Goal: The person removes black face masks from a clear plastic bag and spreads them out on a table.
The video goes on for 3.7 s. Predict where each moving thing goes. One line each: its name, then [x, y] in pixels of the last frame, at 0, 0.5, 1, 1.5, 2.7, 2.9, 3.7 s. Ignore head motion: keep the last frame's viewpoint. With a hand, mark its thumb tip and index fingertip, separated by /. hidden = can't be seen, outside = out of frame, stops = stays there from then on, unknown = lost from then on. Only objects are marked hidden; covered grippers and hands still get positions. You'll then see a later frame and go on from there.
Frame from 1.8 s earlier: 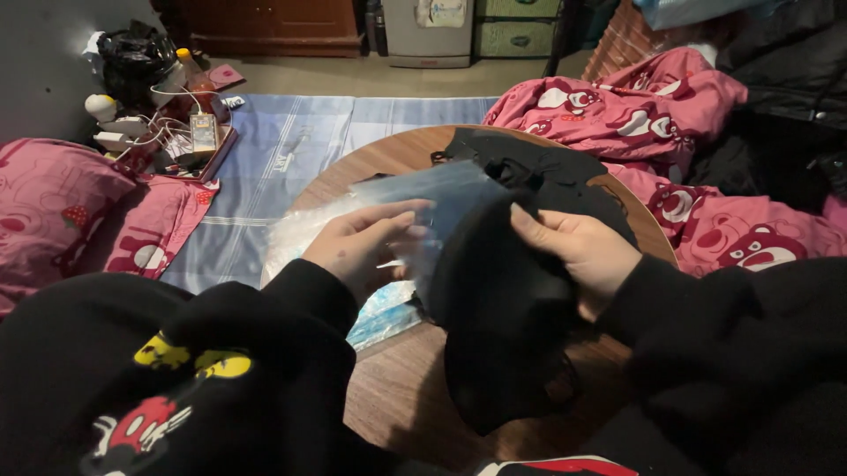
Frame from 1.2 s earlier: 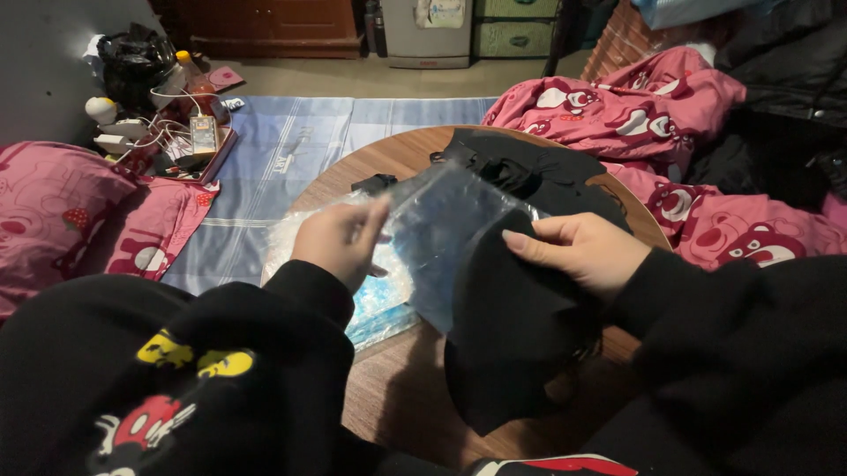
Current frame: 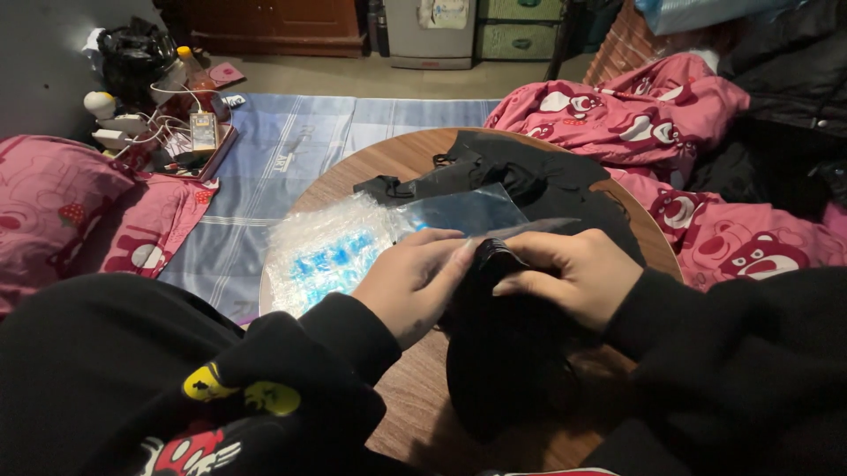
clear plastic bag: [470, 222] [467, 223] [453, 208] [456, 208] [545, 250] [525, 254] [484, 216]
stack of black face masks: [510, 291] [511, 294] [524, 286] [523, 273] [512, 250] [498, 250] [488, 218]
left hand: [469, 247]/[480, 239] [473, 245]/[483, 242] [485, 265]/[502, 212] [495, 271]/[508, 229] [456, 220]/[452, 195] [455, 230]/[446, 243] [434, 197]/[444, 217]
right hand: [504, 286]/[488, 262] [502, 282]/[491, 263] [521, 228]/[524, 230] [540, 217]/[526, 229] [568, 261]/[535, 232] [524, 253]/[531, 225] [561, 179]/[520, 210]

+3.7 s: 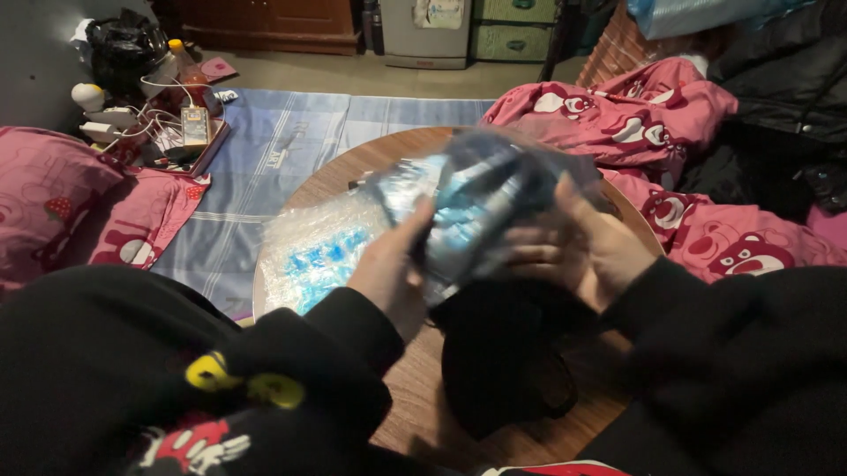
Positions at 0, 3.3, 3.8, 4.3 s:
left hand: [434, 192]/[443, 213] [459, 237]/[470, 246] [474, 239]/[479, 247] [458, 254]/[474, 259]

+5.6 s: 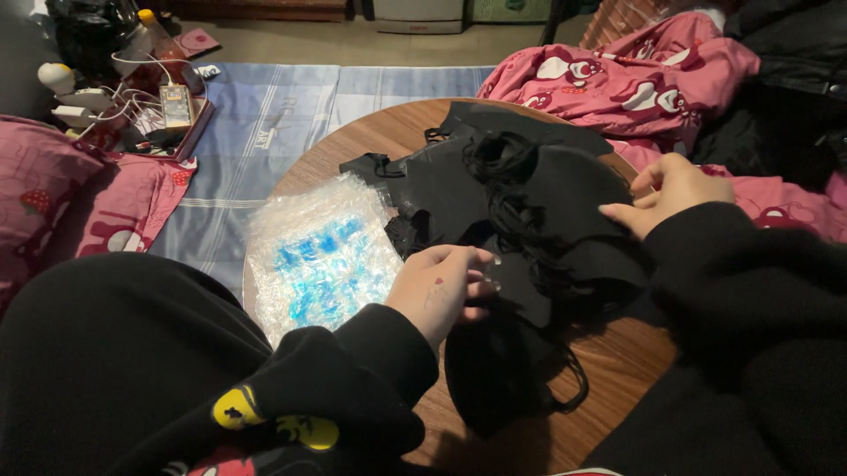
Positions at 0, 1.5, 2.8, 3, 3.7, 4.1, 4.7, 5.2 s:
stack of black face masks: [576, 205] [506, 266] [517, 264] [529, 264] [514, 256] [470, 237] stops
black face mask: hidden [570, 208] [544, 238] hidden hidden hidden hidden hidden
left hand: [472, 255]/[492, 260] [493, 240]/[522, 262] [495, 224]/[533, 257] [553, 241]/[548, 268] [507, 231]/[518, 261] [453, 210]/[476, 228] stops
right hand: [613, 212]/[647, 191] [590, 222]/[619, 185] [545, 203]/[538, 166] [518, 213]/[518, 181] [540, 234]/[546, 228] [591, 233]/[627, 199] [605, 217]/[632, 194] [626, 185]/[641, 179]

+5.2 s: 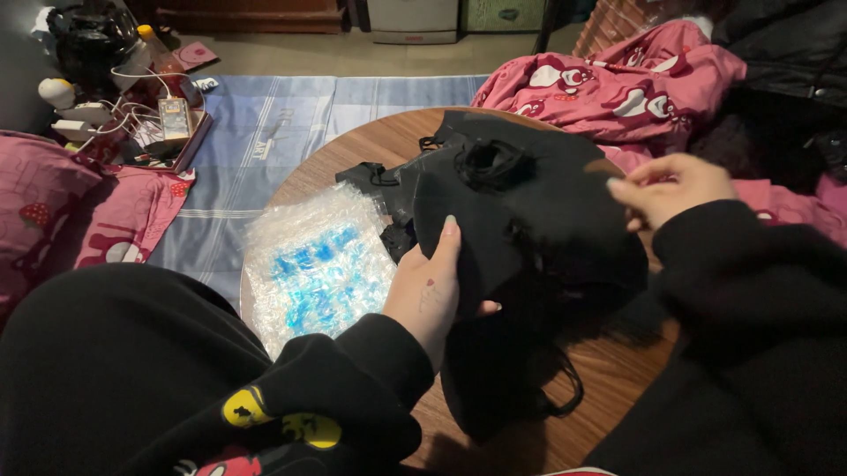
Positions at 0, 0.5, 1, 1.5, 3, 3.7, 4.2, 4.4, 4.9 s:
stack of black face masks: [466, 241] [471, 243] [471, 242] [473, 241] [514, 255] [520, 265] [491, 252] [471, 241] [484, 245]
black face mask: [569, 209] [570, 219] [590, 186] [625, 158] [527, 248] hidden hidden hidden hidden
left hand: [449, 218]/[475, 237] [453, 221]/[478, 238] [453, 219]/[478, 240] [458, 219]/[479, 234] [506, 235]/[527, 266] [503, 241]/[521, 275] [485, 218]/[489, 265] [446, 217]/[472, 243] [461, 222]/[489, 254]
right hand: [620, 188]/[634, 182] [616, 207]/[633, 194] [652, 149]/[665, 148] [698, 111]/[707, 121] [521, 215]/[506, 178] [517, 223]/[514, 196] [545, 235]/[561, 236] [594, 215]/[613, 210] [601, 209]/[612, 202]

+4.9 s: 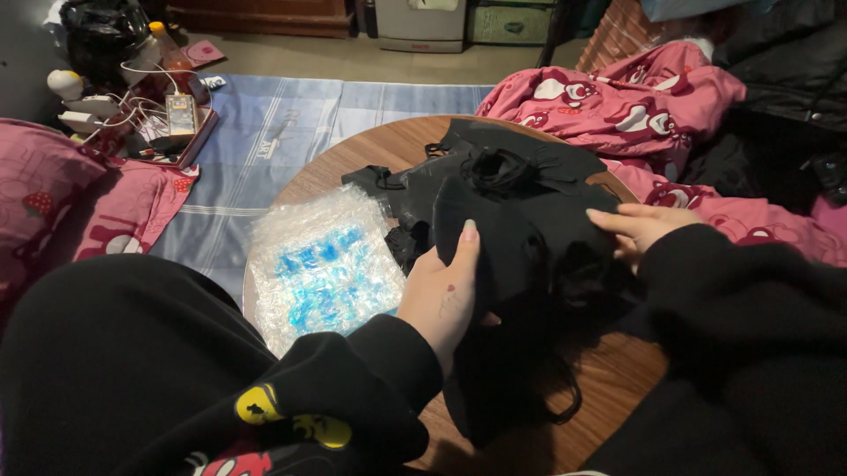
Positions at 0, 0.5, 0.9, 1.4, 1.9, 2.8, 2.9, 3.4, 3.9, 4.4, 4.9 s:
stack of black face masks: [490, 249] [487, 250] [516, 257] [518, 259] [505, 254] [468, 244] [471, 244] [503, 246] [502, 245] [495, 237] [524, 258]
black face mask: [569, 227] [553, 211] [529, 253] hidden hidden hidden hidden hidden hidden hidden hidden
black face mask: hidden hidden hidden hidden hidden [589, 243] [589, 243] [589, 243] [587, 237] [560, 248] [572, 272]
left hand: [468, 225]/[494, 258] [479, 220]/[505, 248] [520, 218]/[522, 257] [515, 229]/[523, 265] [515, 261]/[521, 290] [444, 218]/[465, 232] [446, 218]/[471, 234] [487, 277]/[489, 249] [492, 271]/[493, 255] [501, 231]/[511, 264] [532, 252]/[527, 283]
right hand: [602, 217]/[613, 211] [591, 190]/[592, 166] [521, 233]/[521, 199] [529, 233]/[521, 206] [509, 262]/[487, 212] [592, 232]/[606, 213] [601, 247]/[627, 217] [596, 267]/[628, 226] [611, 224]/[637, 204] [566, 247]/[571, 230] [568, 266]/[574, 253]

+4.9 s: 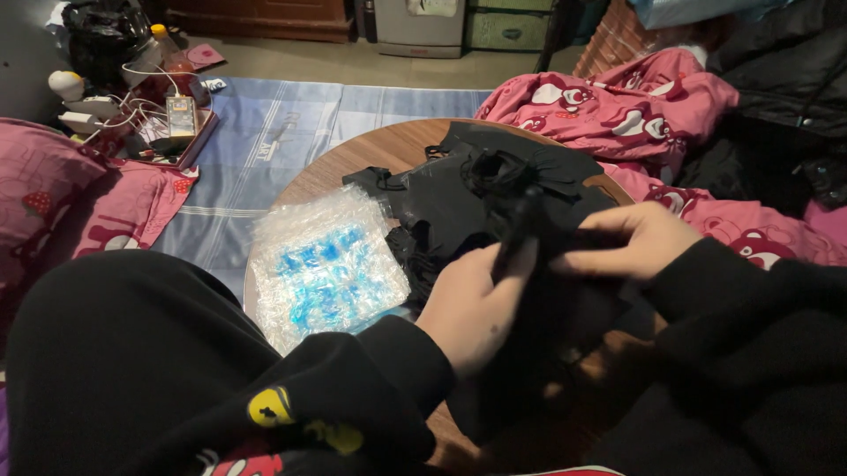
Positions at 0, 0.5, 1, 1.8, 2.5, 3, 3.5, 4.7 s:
stack of black face masks: [523, 258] [499, 244] [529, 255] [515, 251] [512, 257] [470, 234] stops
black face mask: [569, 271] [552, 231] [540, 252] hidden hidden hidden hidden hidden
left hand: [531, 252]/[525, 283] [496, 220]/[524, 245] [537, 227]/[544, 263] [509, 272]/[507, 267] [512, 279]/[505, 287] [444, 198]/[465, 241] [456, 201]/[481, 249] [465, 202]/[490, 250]
right hand: [565, 267]/[572, 253] [555, 203]/[566, 180] [530, 218]/[531, 192] [498, 231]/[510, 193] [491, 243]/[497, 204] [574, 230]/[579, 191] [602, 274]/[638, 230] [599, 270]/[629, 227]

